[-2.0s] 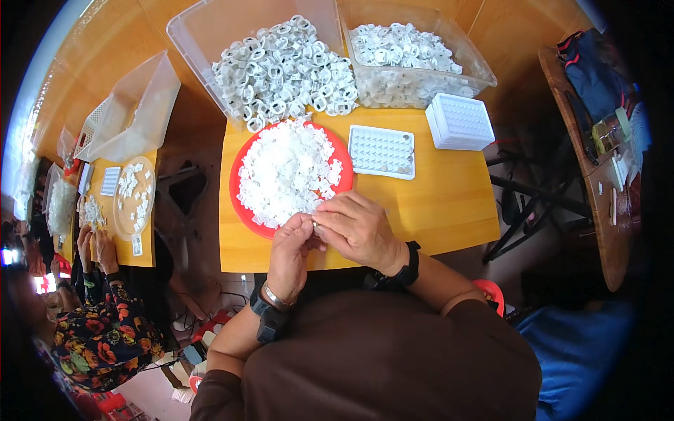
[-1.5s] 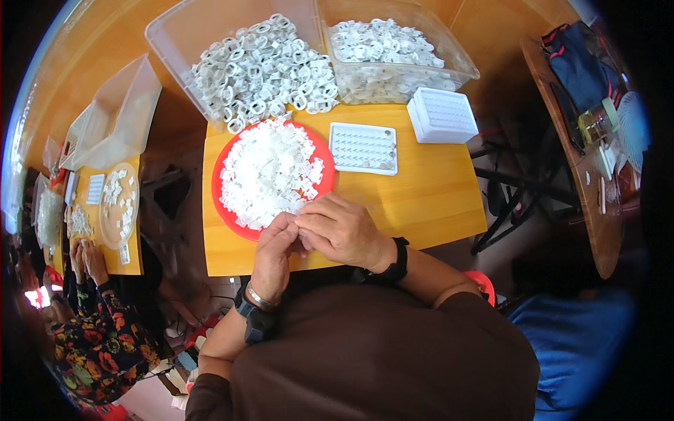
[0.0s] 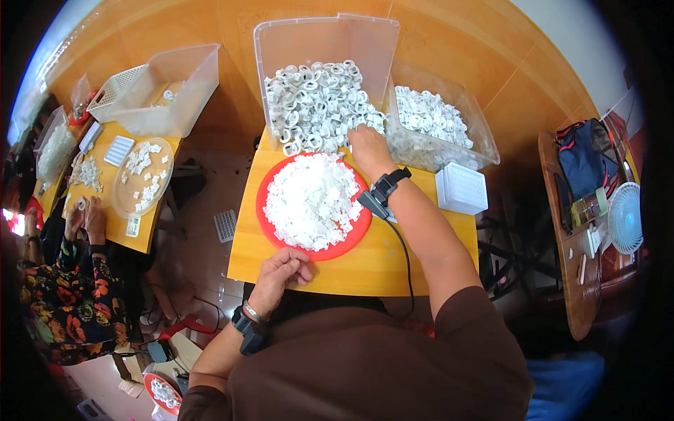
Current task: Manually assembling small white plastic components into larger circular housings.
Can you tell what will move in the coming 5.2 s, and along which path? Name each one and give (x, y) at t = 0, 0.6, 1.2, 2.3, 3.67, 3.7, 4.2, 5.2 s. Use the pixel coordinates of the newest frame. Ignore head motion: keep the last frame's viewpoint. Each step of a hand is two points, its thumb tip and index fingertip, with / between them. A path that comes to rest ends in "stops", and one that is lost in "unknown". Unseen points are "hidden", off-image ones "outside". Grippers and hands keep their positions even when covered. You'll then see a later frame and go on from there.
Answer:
white circular plastic housing: hidden (355, 136) (349, 162) (276, 221) (324, 258) (325, 258) (327, 252) (326, 251)
right hand: (356, 142)/(354, 142) (364, 138)/(359, 133) (358, 162)/(353, 155) (405, 278)/(407, 255) (397, 218)/(401, 215) (397, 217)/(401, 215) (358, 243)/(363, 240) (338, 256)/(340, 252)

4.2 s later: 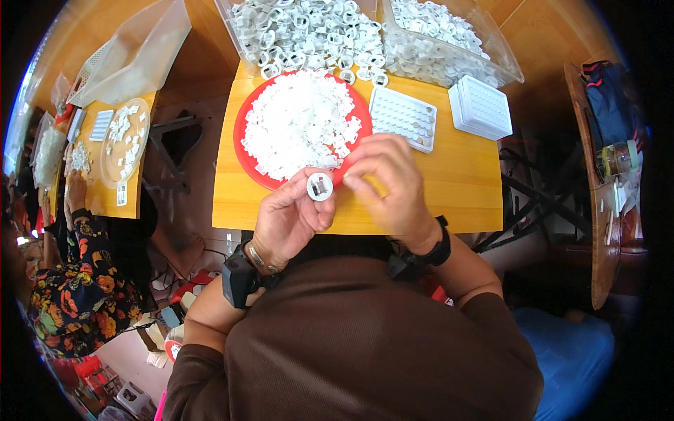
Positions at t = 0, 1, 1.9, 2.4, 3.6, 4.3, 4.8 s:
left hand: (299, 175)/(327, 174) (300, 175)/(322, 175) (311, 186)/(326, 187) (304, 182)/(324, 183) (297, 181)/(321, 184) (299, 180)/(320, 181) (310, 185)/(324, 187)
right hand: (357, 172)/(362, 169) (332, 191)/(333, 186) (336, 193)/(337, 190) (425, 136)/(428, 131) (335, 191)/(335, 188) (336, 187)/(337, 183) (334, 198)/(334, 195)

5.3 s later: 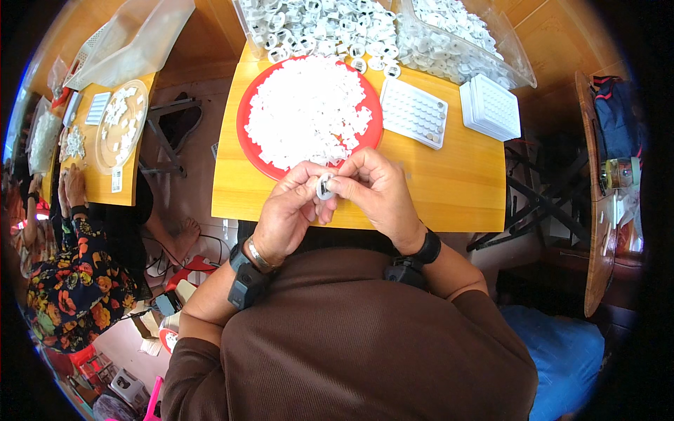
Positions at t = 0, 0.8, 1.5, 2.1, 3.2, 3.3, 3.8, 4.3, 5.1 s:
white circular plastic housing: (325, 186) (311, 186) (300, 184) (309, 185) (306, 170) (303, 164) (308, 160) (306, 164) (307, 158)
small white plastic cover piece: hidden hidden (332, 115) (334, 122) (325, 129) (322, 131) (320, 137) (322, 153) (319, 141)
left hand: (313, 177)/(330, 176) (298, 176)/(315, 177) (284, 174)/(305, 173) (293, 174)/(314, 176) (291, 158)/(315, 160) (289, 153)/(313, 154) (292, 150)/(317, 149) (289, 150)/(318, 154) (289, 148)/(309, 146)
right hand: (332, 182)/(342, 180) (333, 158)/(337, 156) (336, 119)/(338, 115) (341, 121)/(336, 115) (336, 130)/(331, 123) (334, 132)/(328, 123) (331, 139)/(319, 126) (324, 155)/(311, 141) (328, 138)/(330, 137)

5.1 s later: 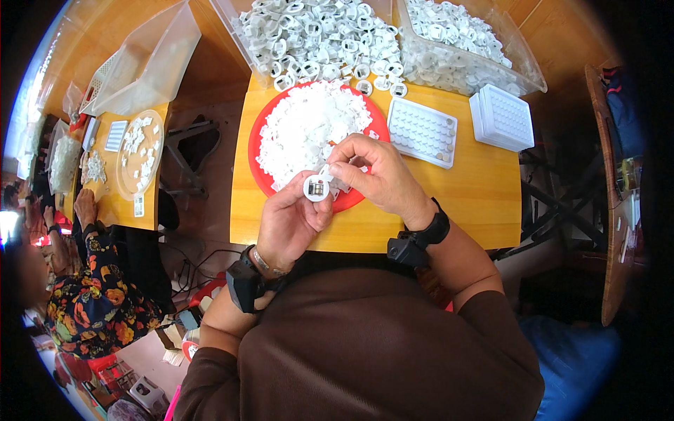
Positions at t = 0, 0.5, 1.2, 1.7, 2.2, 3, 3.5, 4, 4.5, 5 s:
white circular plastic housing: (316, 187) (318, 185) (319, 185) (317, 186) (322, 182) (327, 172) (324, 171) (324, 173) (320, 174) (316, 175)
left hand: (298, 178)/(317, 176) (301, 175)/(322, 176) (301, 174)/(320, 174) (303, 172)/(319, 173) (306, 170)/(320, 170) (322, 184)/(327, 155) (315, 185)/(322, 155) (318, 194)/(321, 154) (314, 204)/(328, 158) (311, 190)/(319, 160)
right hand: (334, 168)/(337, 166) (331, 179)/(334, 176) (329, 181)/(334, 177) (329, 182)/(334, 182) (328, 181)/(335, 179) (331, 171)/(337, 167) (329, 174)/(333, 166) (326, 178)/(329, 165) (338, 178)/(343, 172) (330, 179)/(328, 166)

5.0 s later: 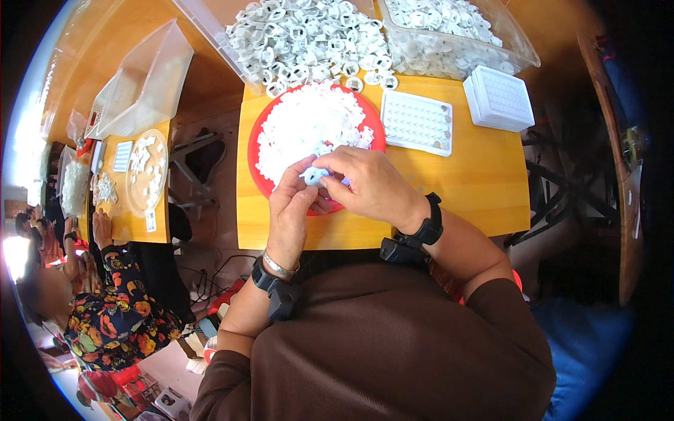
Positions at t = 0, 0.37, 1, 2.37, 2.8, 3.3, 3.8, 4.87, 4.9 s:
white circular plastic housing: (314, 176) (311, 184) (426, 21) hidden hidden hidden hidden hidden hidden
white circular plastic housing: hidden hidden hidden (348, 118) (309, 182) (309, 184) (308, 194) (298, 209) (299, 209)
left hand: (311, 190)/(316, 160) (305, 190)/(319, 174) (296, 200)/(303, 170) (305, 198)/(317, 170) (290, 179)/(308, 162) (290, 180)/(310, 174) (288, 187)/(311, 182) (277, 194)/(294, 198) (278, 196)/(295, 199)
right hand: (328, 178)/(324, 166) (323, 189)/(320, 183) (438, 36)/(435, 29) (358, 112)/(354, 105) (321, 179)/(304, 168) (320, 192)/(304, 171) (318, 207)/(303, 180) (445, 114)/(448, 114) (445, 113)/(449, 113)

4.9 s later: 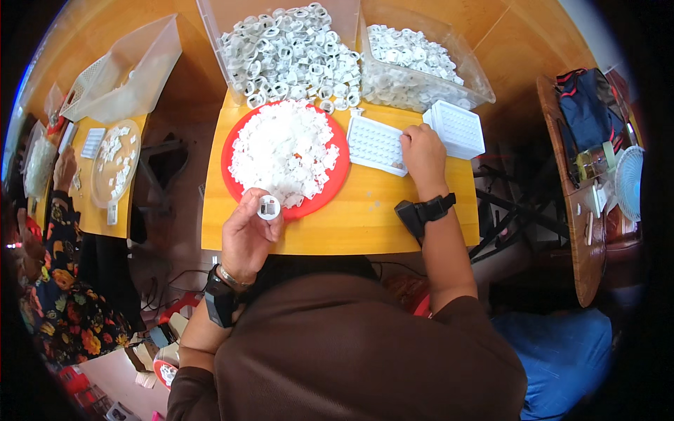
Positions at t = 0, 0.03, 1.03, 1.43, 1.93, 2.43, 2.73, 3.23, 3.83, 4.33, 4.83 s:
white circular plastic housing: (268, 207) (268, 207) (281, 202) (286, 213) (295, 219) (285, 210) stops
left hand: (249, 191)/(264, 197) (250, 193)/(266, 198) (266, 191)/(277, 194) (275, 197)/(281, 202) (285, 205)/(290, 213) (271, 196)/(285, 203) (269, 198)/(285, 205) (271, 197)/(286, 201) (270, 197)/(287, 201) (267, 200)/(281, 199) (274, 200)/(282, 206)
right hand: (404, 137)/(407, 138) (405, 136)/(408, 137) (301, 196)/(300, 190) (297, 203)/(296, 202) (302, 218)/(307, 212) (419, 142)/(419, 141) (409, 136)/(410, 135) (417, 128)/(416, 126) (392, 139)/(390, 133) (306, 203)/(304, 198) (301, 209)/(299, 208)

